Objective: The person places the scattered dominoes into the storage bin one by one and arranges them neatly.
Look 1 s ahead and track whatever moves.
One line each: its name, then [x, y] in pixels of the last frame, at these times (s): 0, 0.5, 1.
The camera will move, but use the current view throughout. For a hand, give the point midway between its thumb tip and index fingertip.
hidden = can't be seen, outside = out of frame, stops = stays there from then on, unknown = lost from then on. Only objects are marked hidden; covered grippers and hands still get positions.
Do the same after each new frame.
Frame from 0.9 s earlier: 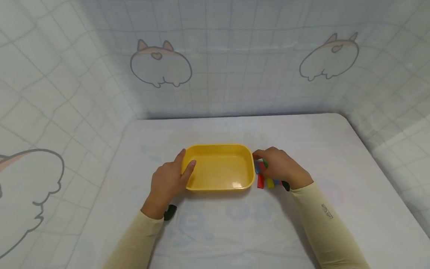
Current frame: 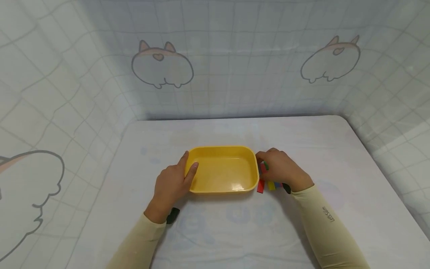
light blue domino: [260, 165] [260, 162] [259, 145]
right hand: [251, 170] [254, 164] [253, 145]

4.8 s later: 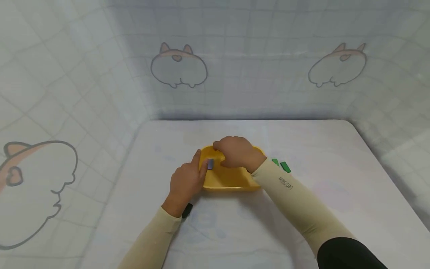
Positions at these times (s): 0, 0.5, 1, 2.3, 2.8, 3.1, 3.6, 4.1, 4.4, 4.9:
right hand: [213, 158] [241, 149] [264, 158] [265, 163] [266, 161] [265, 161] [265, 162] [265, 163] stops

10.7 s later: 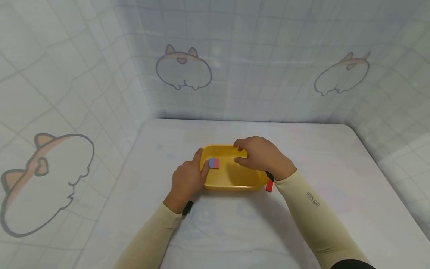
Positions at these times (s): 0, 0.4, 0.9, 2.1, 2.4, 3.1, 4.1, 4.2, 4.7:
right hand: [230, 156] [259, 152] [270, 171] [264, 186] stops

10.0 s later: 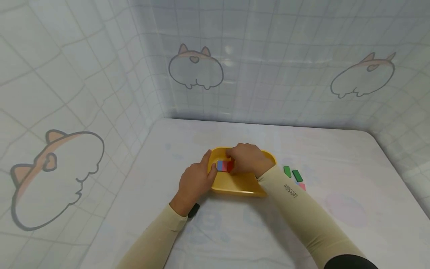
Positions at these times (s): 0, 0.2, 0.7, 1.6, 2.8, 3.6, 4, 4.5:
right hand: [224, 168] [224, 168] [224, 168] [230, 165] [281, 165] [285, 169] stops

